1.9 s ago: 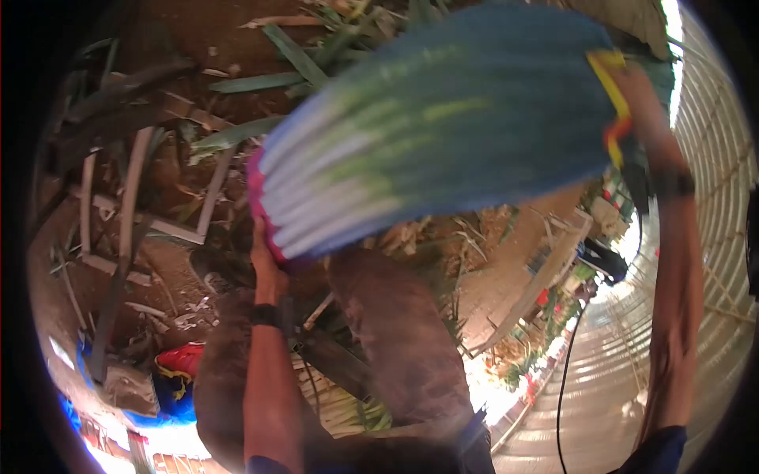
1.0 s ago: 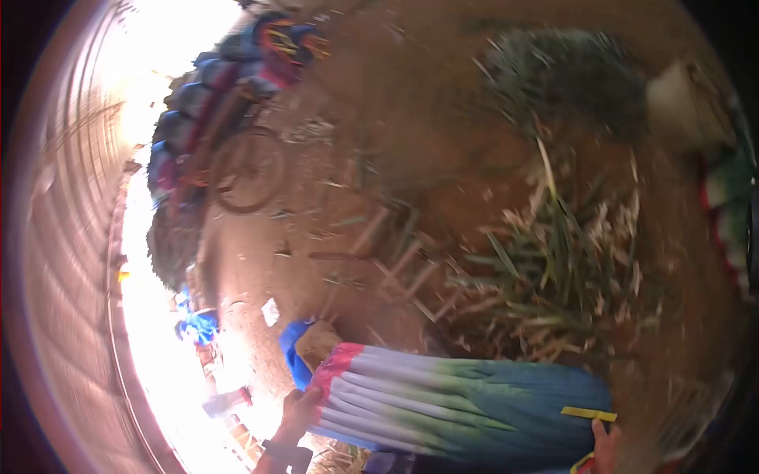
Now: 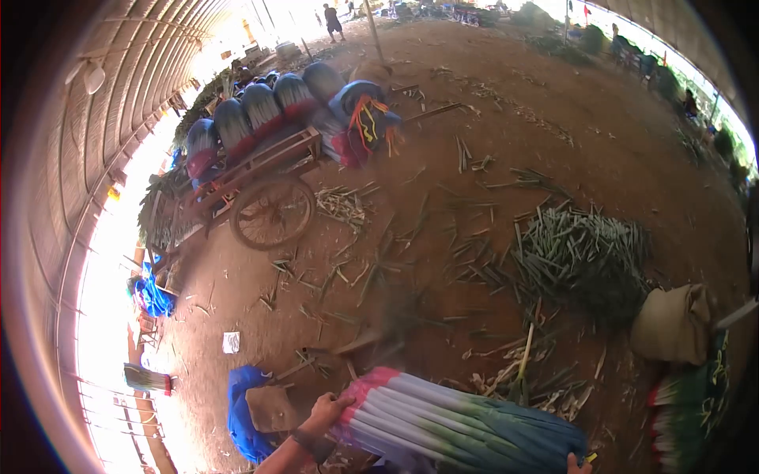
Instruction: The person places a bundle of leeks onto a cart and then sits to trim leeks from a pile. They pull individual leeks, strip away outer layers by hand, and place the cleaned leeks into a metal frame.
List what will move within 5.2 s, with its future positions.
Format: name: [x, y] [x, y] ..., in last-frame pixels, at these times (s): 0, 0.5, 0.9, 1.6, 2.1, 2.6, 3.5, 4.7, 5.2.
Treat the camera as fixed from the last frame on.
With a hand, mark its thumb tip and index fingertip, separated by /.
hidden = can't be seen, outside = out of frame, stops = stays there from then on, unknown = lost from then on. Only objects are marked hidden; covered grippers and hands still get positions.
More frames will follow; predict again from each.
leek bundle in blue mesh bag: [457, 429] [466, 311] [440, 244] [378, 197] [357, 169] [305, 113] [305, 112] [319, 119] hidden
left hand: [350, 398]/[341, 404] [355, 324]/[348, 339] [339, 293]/[338, 313] [294, 223]/[290, 240] [291, 181]/[286, 195] [281, 92]/[279, 97] [286, 126]/[286, 127] [330, 176]/[332, 180] [340, 189]/[343, 194]
right hand: [577, 453]/[578, 449] [585, 307]/[584, 313] [539, 212]/[541, 220] [469, 184]/[477, 190] [441, 165]/[446, 174] [373, 145]/[380, 158] [310, 130]/[327, 125] [294, 256]/[298, 265] [249, 275]/[251, 276]

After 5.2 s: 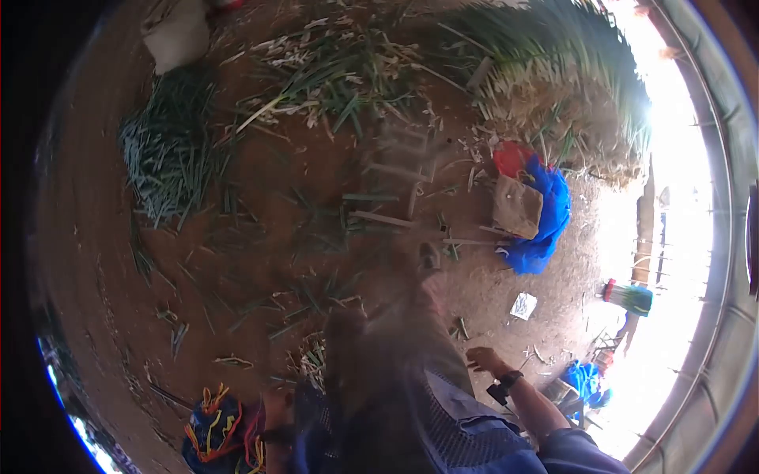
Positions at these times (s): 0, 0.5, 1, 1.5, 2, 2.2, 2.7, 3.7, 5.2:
metal frame with sliding end plate: [394, 178] [394, 178] [394, 178] [394, 178] [392, 176] [396, 169] [416, 151] [415, 152] [412, 159]
left hand: [286, 387]/[287, 380] [416, 320]/[412, 317] [417, 221]/[412, 220] [424, 159]/[426, 168] [435, 146]/[438, 154] [439, 147]/[440, 154] [451, 137]/[452, 143] stops
right hand: [469, 351]/[466, 351] [516, 305]/[513, 301] [572, 239]/[561, 244] [511, 126]/[505, 119] [472, 91]/[471, 93] [479, 89]/[480, 87] [498, 76]/[500, 79] [466, 70]/[471, 70] [443, 87]/[447, 86]

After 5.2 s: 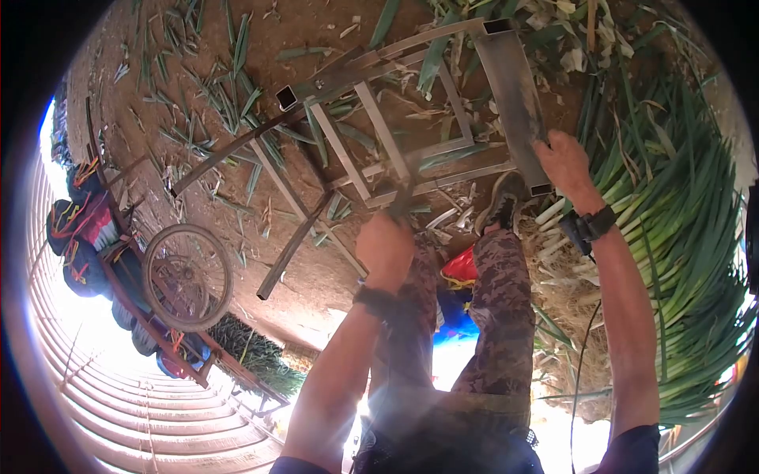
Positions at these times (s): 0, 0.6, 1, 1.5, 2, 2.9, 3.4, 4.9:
metal frame with sliding end plate: [374, 136] [383, 142] [390, 138] [384, 141] [429, 163] [400, 138] [399, 263] [517, 278]
left hand: [399, 216]/[390, 225] [404, 219]/[387, 223] [380, 209]/[374, 206] [329, 212]/[349, 186] [410, 228]/[411, 214] [431, 197]/[434, 184] [399, 343]/[387, 335] [514, 366]/[521, 359]
right hand: [538, 142]/[550, 150] [488, 400]/[492, 394] [399, 468]/[401, 464] [420, 363]/[419, 362] [392, 284]/[392, 276] [448, 272]/[454, 263] [437, 402]/[448, 402] [598, 413]/[609, 414]

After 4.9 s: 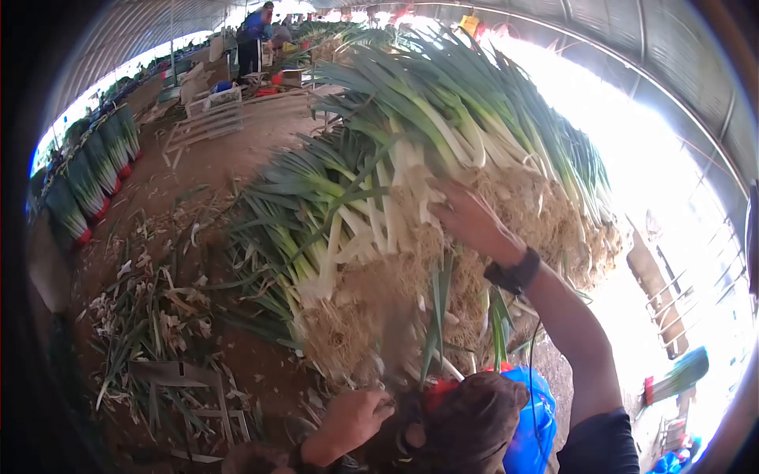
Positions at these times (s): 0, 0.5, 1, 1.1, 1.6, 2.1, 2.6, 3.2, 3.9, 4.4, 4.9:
bunch of leeks: [436, 128] [420, 115] [438, 152] [444, 159] [392, 185] [286, 282] [241, 298] [234, 309] [277, 388] outside outside
left hand: [394, 411]/[388, 399] [364, 379]/[359, 370] [366, 379]/[362, 368] [367, 380]/[364, 369] [384, 352]/[385, 338] [322, 331]/[330, 335] [284, 331]/[285, 327] [296, 350]/[293, 347] [327, 421]/[323, 407] outside outside
right hand: [437, 206]/[432, 184] [459, 165]/[463, 151] [476, 235]/[482, 220] [478, 231]/[480, 213] [431, 328]/[434, 303] [417, 337]/[401, 315] [449, 201]/[451, 192] [344, 268]/[355, 256] [356, 456]/[348, 444] [325, 470]/[288, 470] outside

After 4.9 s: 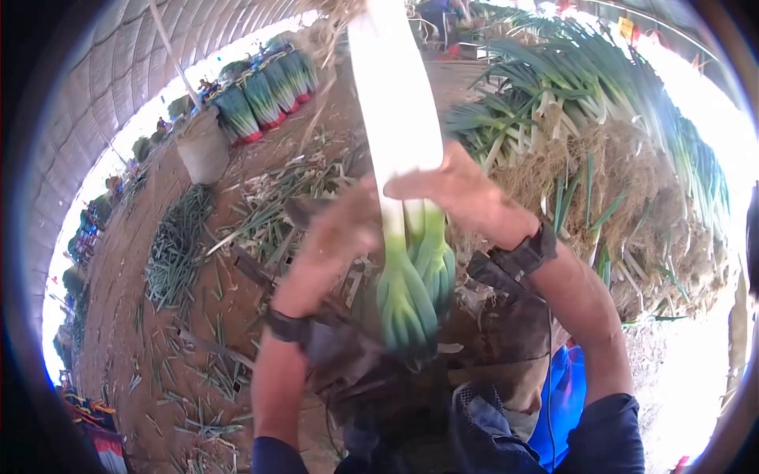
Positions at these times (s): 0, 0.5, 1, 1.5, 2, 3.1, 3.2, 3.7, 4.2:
bunch of leeks: [409, 201] [467, 201] [442, 195] [436, 214] [329, 154] [253, 298] [266, 294] [282, 285] [281, 274]
left hand: [379, 227]/[384, 189] [394, 217]/[386, 192] [437, 206]/[452, 209] [459, 256]/[429, 196] [362, 153]/[327, 127] [251, 313]/[239, 299] [264, 307]/[254, 293] [279, 297]/[272, 288] [277, 289]/[271, 263]
right hand: [392, 190]/[380, 170] [463, 140]/[442, 113] [433, 177]/[414, 145] [415, 183]/[406, 149] [312, 103]/[309, 48] [385, 207]/[395, 205] [390, 219]/[402, 217] [414, 242]/[416, 239] [454, 193]/[455, 180]

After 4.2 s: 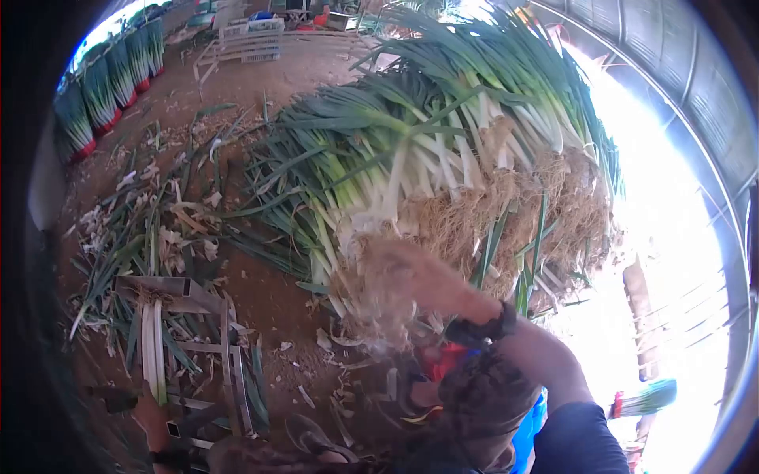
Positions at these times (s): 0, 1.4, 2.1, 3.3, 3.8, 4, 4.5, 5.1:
bunch of leeks: hidden [427, 215] [328, 361] [306, 387] outside outside hidden outside
left hand: [163, 411]/[138, 379] outside/[356, 449] [333, 425]/[332, 417] [342, 439]/[339, 427] outside outside outside outside
right hand: [382, 284]/[373, 252] [423, 307]/[453, 271] [366, 440]/[356, 416] [365, 436]/[348, 406] outside outside unknown

